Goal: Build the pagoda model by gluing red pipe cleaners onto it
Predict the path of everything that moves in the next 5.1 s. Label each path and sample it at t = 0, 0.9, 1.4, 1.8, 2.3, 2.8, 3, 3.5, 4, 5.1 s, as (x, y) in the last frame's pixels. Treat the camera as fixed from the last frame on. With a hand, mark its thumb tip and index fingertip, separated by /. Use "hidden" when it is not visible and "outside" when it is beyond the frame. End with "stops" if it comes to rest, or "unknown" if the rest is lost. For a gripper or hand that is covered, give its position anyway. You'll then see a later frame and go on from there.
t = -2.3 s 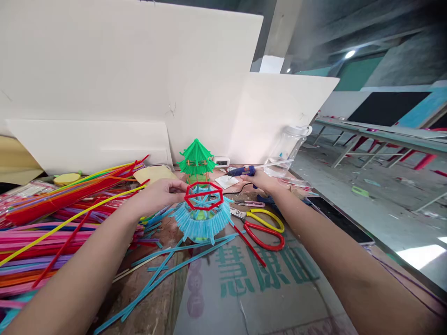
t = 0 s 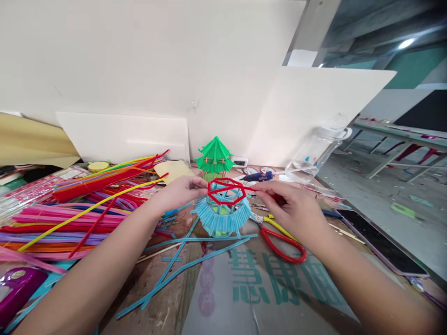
left hand: (213, 192)/(212, 192) (209, 178)/(212, 177) (213, 192)/(213, 189) (212, 193)/(213, 194) (211, 184)/(211, 186) (214, 179)/(208, 189) (213, 179)/(207, 189) (199, 170)/(201, 171) (181, 162)/(183, 153) (205, 180)/(210, 180)
right hand: (261, 193)/(251, 190) (255, 197)/(245, 193) (263, 191)/(255, 188) (259, 193)/(249, 190) (256, 195)/(246, 192) stops

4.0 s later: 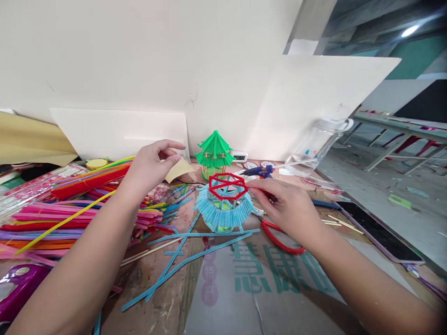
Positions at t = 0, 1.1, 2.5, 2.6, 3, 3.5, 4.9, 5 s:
red pipe cleaner: (247, 187) (248, 188) (256, 191) (258, 192) (267, 196) (267, 196) (261, 193) (261, 194)
left hand: (181, 156)/(182, 148) (205, 174)/(211, 174) (199, 166)/(203, 166) (198, 163)/(201, 169) (195, 163)/(192, 173) (191, 162)/(195, 158) (207, 176)/(213, 175) (208, 177)/(212, 175)
right hand: (254, 191)/(245, 187) (256, 191)/(247, 188) (257, 195)/(248, 191) (257, 193)/(250, 189) (285, 174)/(278, 172) (290, 173)/(282, 172) (259, 195)/(246, 188) (259, 196)/(246, 188)

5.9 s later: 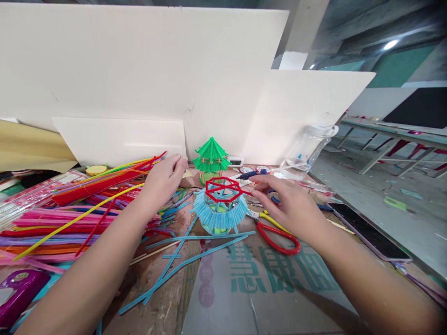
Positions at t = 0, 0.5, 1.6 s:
left hand: (187, 159)/(183, 174) (193, 172)/(198, 174) (205, 181)/(208, 181)
right hand: (255, 193)/(250, 180) (251, 196)/(242, 189) (252, 197)/(238, 191)

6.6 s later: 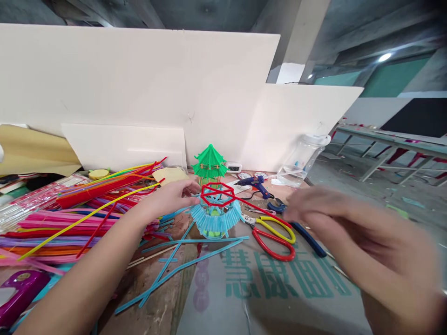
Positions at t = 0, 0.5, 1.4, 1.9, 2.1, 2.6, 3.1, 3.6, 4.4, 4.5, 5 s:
blue hot glue gun: (252, 181) (252, 181) (252, 181) (252, 181) (257, 180) (272, 167) (272, 158) (266, 178) (256, 182) stops
red pipe cleaner: (251, 206) (251, 206) (251, 206) (257, 207) (262, 211) (229, 160) (242, 179) (229, 163) stops
left hand: (202, 201)/(201, 194) (205, 206)/(206, 196) (200, 190)/(202, 188) (235, 192)/(235, 191) (254, 214)/(251, 200) (237, 172)/(230, 183) (243, 187)/(240, 195) (234, 174)/(228, 182) stops
right hand: (297, 213)/(284, 206) (247, 210)/(236, 191) (277, 193)/(280, 196) (257, 189)/(258, 185) (256, 188)/(257, 188) (264, 173)/(265, 173) (260, 165)/(258, 171) (260, 186)/(263, 198) (246, 194)/(239, 185) stops

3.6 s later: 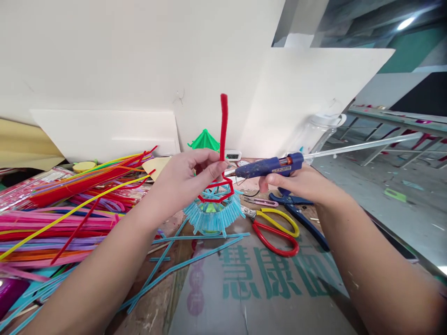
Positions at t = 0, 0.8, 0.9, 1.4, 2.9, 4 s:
blue hot glue gun: (271, 167) (258, 173) (258, 173) (258, 173) (250, 169) (248, 171)
red pipe cleaner: (223, 149) (225, 147) (225, 147) (226, 148) (235, 160) (232, 192)
left hand: (230, 163)/(223, 174) (229, 164)/(224, 175) (230, 164)/(225, 174) (230, 164)/(225, 174) (234, 174)/(232, 178) (188, 198)/(210, 179)
right hand: (262, 177)/(265, 190) (245, 187)/(236, 176) (245, 187)/(237, 176) (243, 188)/(236, 176) (253, 175)/(254, 176) (245, 194)/(233, 192)

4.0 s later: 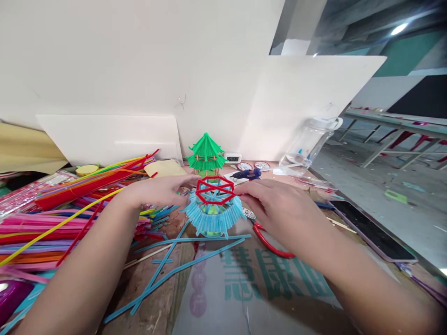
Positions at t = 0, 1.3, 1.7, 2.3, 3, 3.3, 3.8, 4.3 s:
red pipe cleaner: (233, 195) (239, 193) (239, 194) (237, 195) (257, 198) (258, 204) (257, 205) (260, 208)
right hand: (245, 196)/(234, 194) (248, 194)/(243, 198) (248, 195)/(242, 199) (245, 196)/(239, 199) (239, 179)/(228, 186) (231, 183)/(222, 183) (229, 185)/(223, 187) (226, 187)/(217, 187)

